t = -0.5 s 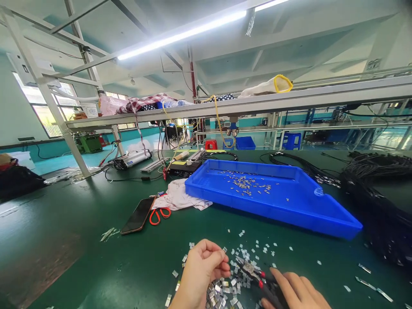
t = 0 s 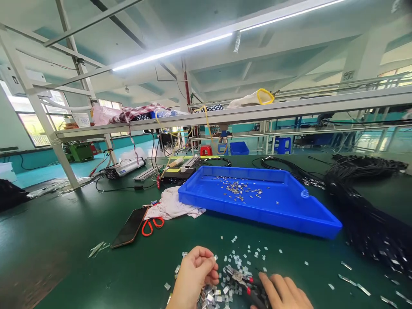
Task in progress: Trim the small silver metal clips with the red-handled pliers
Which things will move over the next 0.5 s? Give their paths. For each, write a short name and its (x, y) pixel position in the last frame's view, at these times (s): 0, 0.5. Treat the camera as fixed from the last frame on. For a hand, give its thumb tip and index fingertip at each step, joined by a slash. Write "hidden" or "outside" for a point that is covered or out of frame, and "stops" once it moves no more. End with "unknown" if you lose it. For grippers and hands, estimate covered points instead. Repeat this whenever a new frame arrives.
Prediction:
left hand: (217, 255)/(212, 260) (235, 178)/(230, 177)

